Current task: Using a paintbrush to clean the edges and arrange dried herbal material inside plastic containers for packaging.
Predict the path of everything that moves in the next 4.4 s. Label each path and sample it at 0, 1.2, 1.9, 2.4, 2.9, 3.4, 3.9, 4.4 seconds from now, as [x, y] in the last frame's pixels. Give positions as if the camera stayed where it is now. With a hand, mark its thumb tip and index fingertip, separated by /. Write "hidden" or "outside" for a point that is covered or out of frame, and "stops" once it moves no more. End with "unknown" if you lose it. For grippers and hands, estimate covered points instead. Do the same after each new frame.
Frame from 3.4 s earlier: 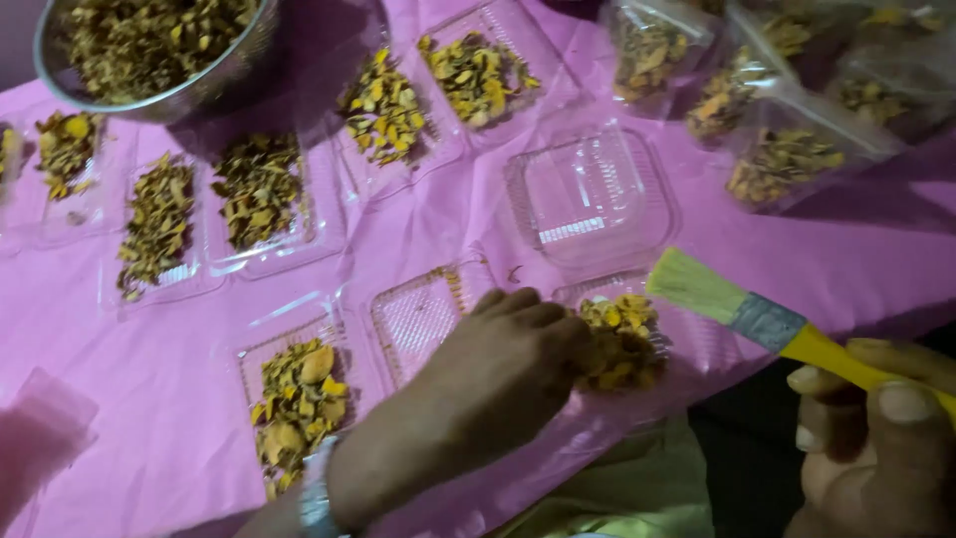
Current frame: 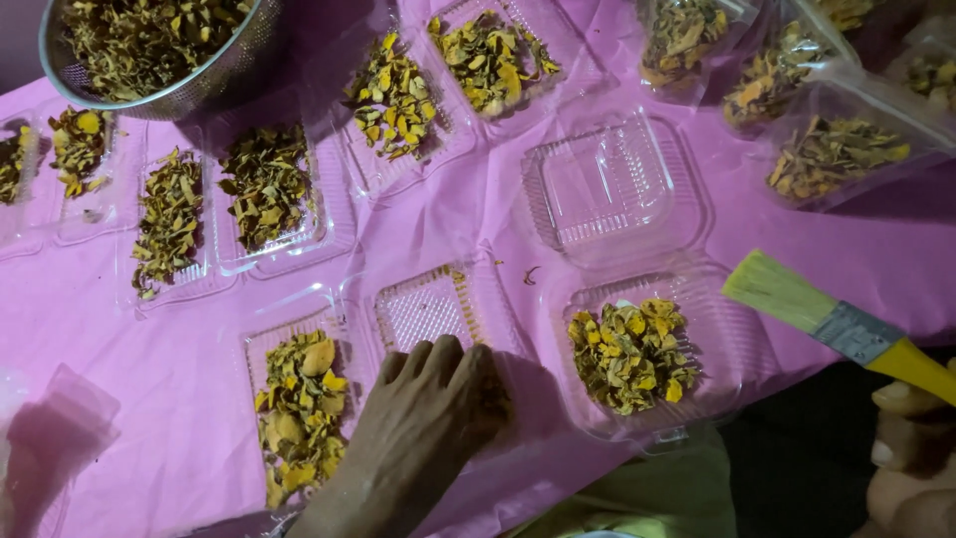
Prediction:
yellow-handled paintbrush: [884, 353] [573, 471] [784, 383] [839, 378] [804, 356] [806, 354] [814, 358] [818, 362]
left hand: [492, 434]/[480, 367] [445, 413]/[446, 405] [547, 382]/[549, 374] [590, 372]/[627, 353] [449, 443]/[448, 383] [446, 420]/[466, 384] [463, 407]/[485, 367] [488, 408]/[505, 384]
right hand: outside/[891, 398] [567, 477]/[555, 453] [823, 413]/[793, 395] [904, 421]/[885, 382] [870, 399]/[813, 379] [881, 391]/[851, 364] [883, 394]/[839, 375] [898, 405]/[864, 374]

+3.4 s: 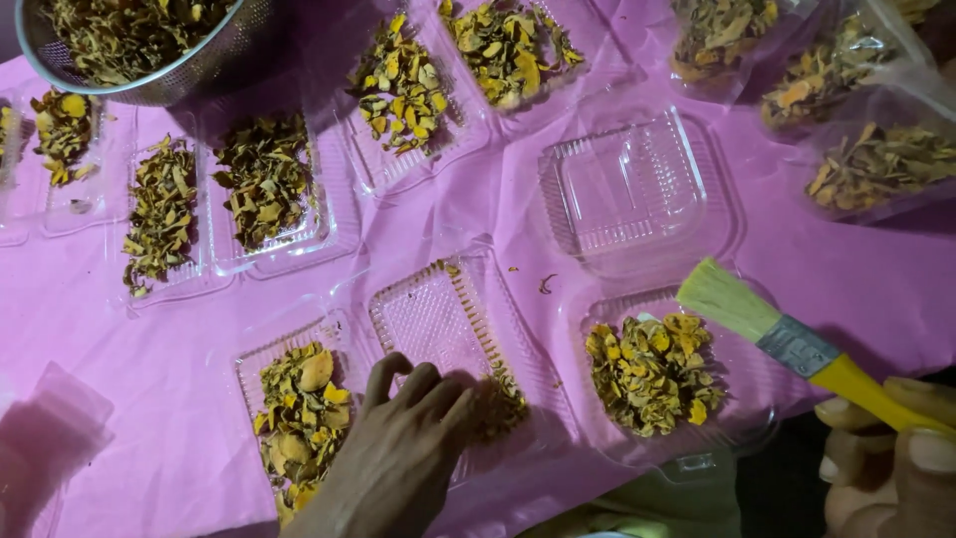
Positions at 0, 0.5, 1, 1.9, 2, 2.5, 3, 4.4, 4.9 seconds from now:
yellow-handled paintbrush: [844, 378] [852, 382] [857, 388] [860, 397] [862, 398] [825, 424] [582, 496] [841, 402] [449, 423]
rectangular clear clamshell container with dried herbs: [366, 389] [366, 389] [366, 389] [366, 389] [366, 389] [366, 389] [366, 389] [366, 389] [377, 405]
left hand: [458, 433]/[480, 396] [475, 420]/[500, 378] [503, 426]/[522, 401] [532, 451]/[536, 427] [530, 451]/[534, 422] [497, 388]/[510, 363] [447, 411]/[462, 406] [477, 441]/[481, 402] [457, 491]/[447, 479]
right hand: [929, 426]/[891, 391] [929, 427]/[877, 401] [948, 442]/[906, 403] [948, 454]/[909, 407] [953, 455]/[910, 410] [891, 478]/[857, 435] [596, 524]/[576, 477] [955, 470]/[884, 399] [470, 466]/[421, 421]

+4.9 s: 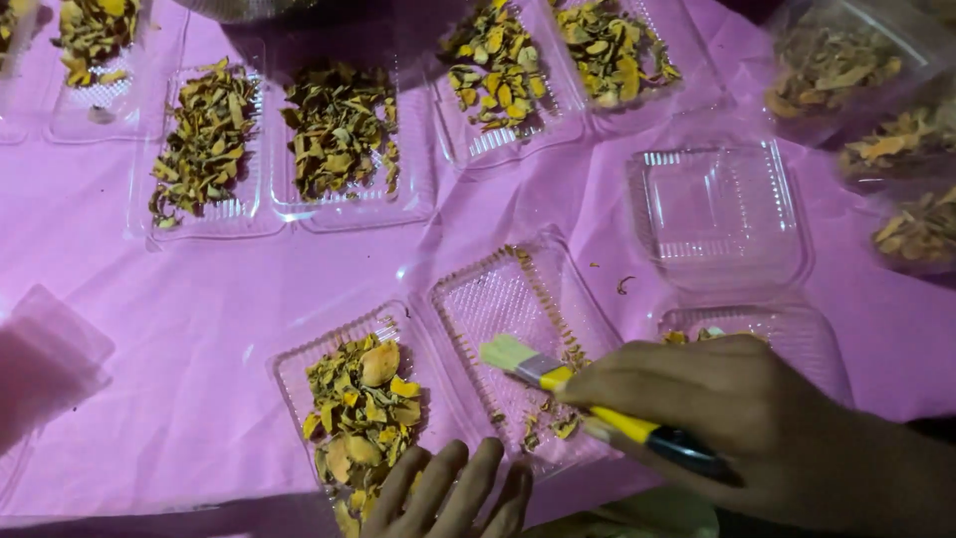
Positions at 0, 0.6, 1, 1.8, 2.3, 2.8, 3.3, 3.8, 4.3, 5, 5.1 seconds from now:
yellow-handled paintbrush: [597, 403] [549, 416] [615, 388] [653, 444] [666, 471] [635, 463] [618, 472] [591, 441] [648, 409] [722, 398] [688, 425]
rectangular clear clamshell container with dried herbs: [451, 381] [451, 374] [453, 374] [448, 373] [449, 372] [446, 369] [447, 369] [443, 364] [442, 360] [454, 337] [449, 341]
left hand: [529, 481]/[524, 467] [514, 477]/[505, 464] [547, 509]/[503, 468] [552, 493]/[508, 467] [528, 481]/[507, 464] [517, 482]/[504, 462] [508, 481]/[498, 461] [507, 483]/[495, 462] [505, 468]/[489, 453] [489, 452]/[487, 428] [499, 459]/[488, 432]
right hand: [618, 450]/[568, 398] [574, 503]/[527, 405] [631, 437]/[580, 386] [650, 468]/[628, 425] [660, 489]/[630, 452] [646, 517]/[601, 454] [634, 514]/[578, 490] [603, 471]/[556, 462] [667, 453]/[623, 416] [709, 475]/[667, 409] [705, 462]/[669, 403]

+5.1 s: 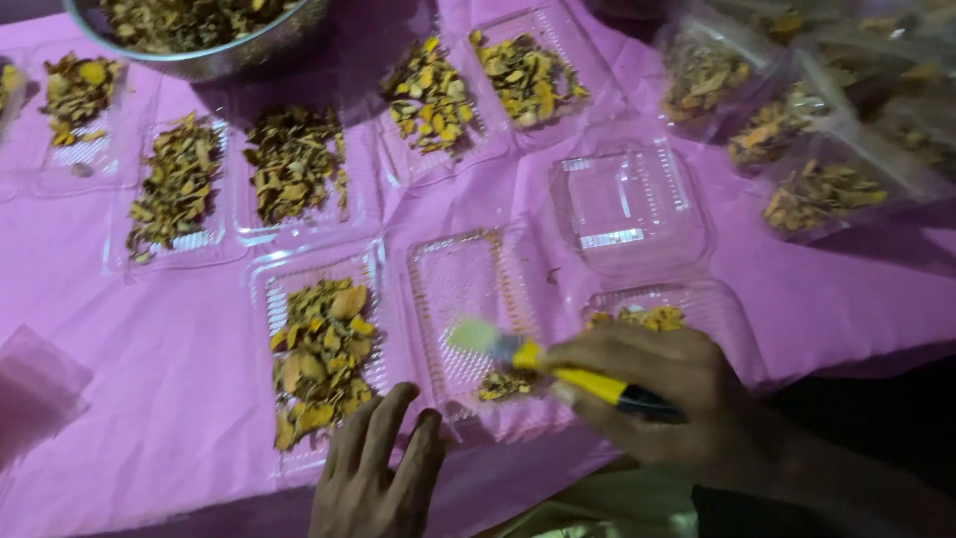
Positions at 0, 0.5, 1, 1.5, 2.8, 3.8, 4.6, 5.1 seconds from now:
yellow-handled paintbrush: [565, 371] [622, 353] [714, 221] [698, 165] [733, 168] [733, 176] [724, 179] [728, 186]
rectangular clear clamshell container with dried herbs: [399, 344] [396, 342] [384, 340] [386, 335] [386, 335] [366, 343] [354, 355] [368, 355]
left hand: [446, 443]/[431, 417] [478, 432]/[464, 407] [472, 429]/[450, 401] [527, 304]/[532, 278] [517, 281]/[512, 253] [507, 293]/[514, 273] [477, 401]/[484, 366] [408, 383]/[409, 370]
right hand: [578, 398]/[549, 355] [654, 376]/[628, 337] [723, 238]/[706, 207] [704, 180]/[683, 160] [739, 187]/[723, 173] [730, 192]/[725, 174] [724, 192]/[715, 177] [731, 202]/[714, 184]

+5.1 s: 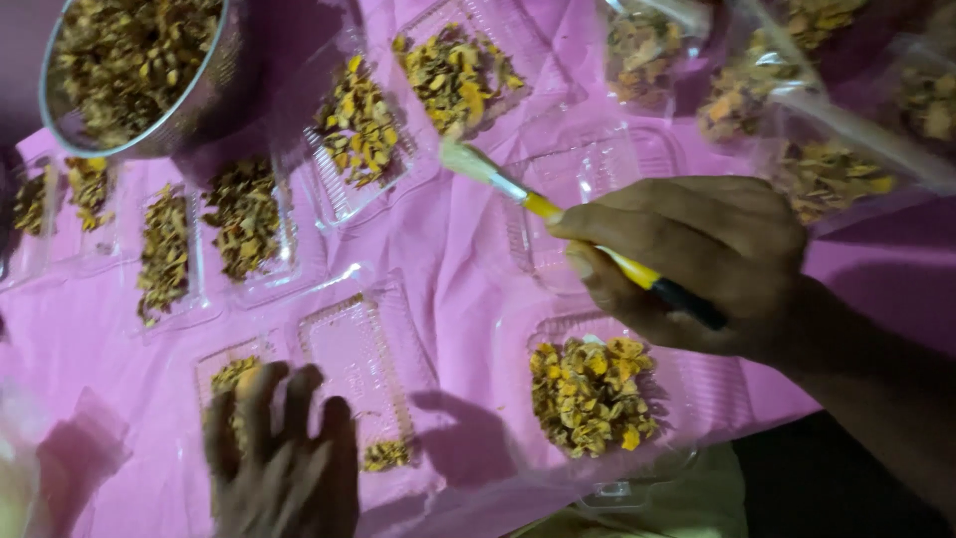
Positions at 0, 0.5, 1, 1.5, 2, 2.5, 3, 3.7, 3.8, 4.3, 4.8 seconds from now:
yellow-handled paintbrush: [580, 232] [569, 224] [573, 231] [575, 211] [576, 216] [584, 190] [420, 297] [697, 373] [573, 428] [619, 481] [865, 442]
square clear clamshell container with dried herbs: [600, 303] [600, 303] [600, 303] [600, 303] [555, 311] [546, 308] [546, 308] [546, 308] [546, 308] [546, 308] [560, 290]
left hand: [337, 436]/[338, 422] [486, 411]/[489, 406] [371, 432]/[370, 412] [523, 453]/[526, 412] [556, 524]/[511, 421] [182, 472]/[160, 426] [193, 439]/[183, 398] [356, 398]/[351, 368] [407, 305]/[407, 290] [432, 194]/[466, 130] [540, 193]/[548, 178]
right hand: [580, 255]/[566, 229] [576, 248]/[564, 221] [576, 253]/[563, 224] [585, 231]/[575, 212] [583, 231]/[574, 214] [595, 217]/[582, 197] [444, 338]/[438, 309] [691, 465]/[671, 448] [578, 508]/[569, 491] [594, 526]/[590, 512] [808, 482]/[834, 473]

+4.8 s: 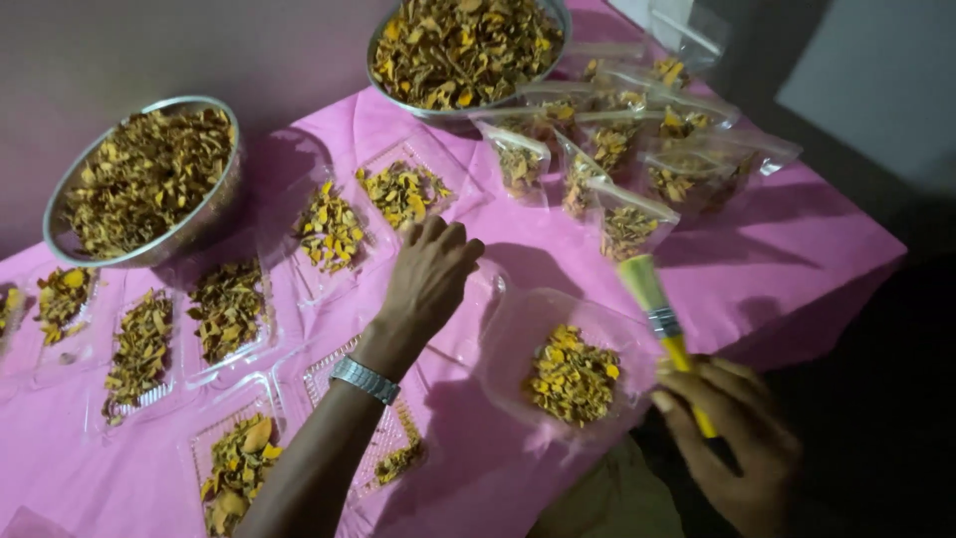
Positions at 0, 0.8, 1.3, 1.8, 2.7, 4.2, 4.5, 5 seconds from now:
yellow-handled paintbrush: [678, 356] [819, 379] [759, 403] [647, 408] [528, 273] [415, 216] [451, 233] [467, 230]
square clear clamshell container with dried herbs: [496, 321] [596, 397] [579, 409] [556, 402] [513, 333] [527, 315] stops
left hand: [473, 261]/[478, 251] [490, 343]/[498, 346] [438, 412]/[465, 381] [453, 469]/[475, 428] [456, 390]/[460, 370] [396, 388]/[384, 374] [284, 394]/[278, 391] [305, 418]/[308, 396]
right hand: [661, 394]/[667, 377] [776, 409]/[789, 381] [722, 444]/[719, 420] [629, 457]/[629, 426] [545, 324]/[519, 286] [430, 228]/[406, 217] [452, 230]/[441, 229] [465, 212]/[460, 223]

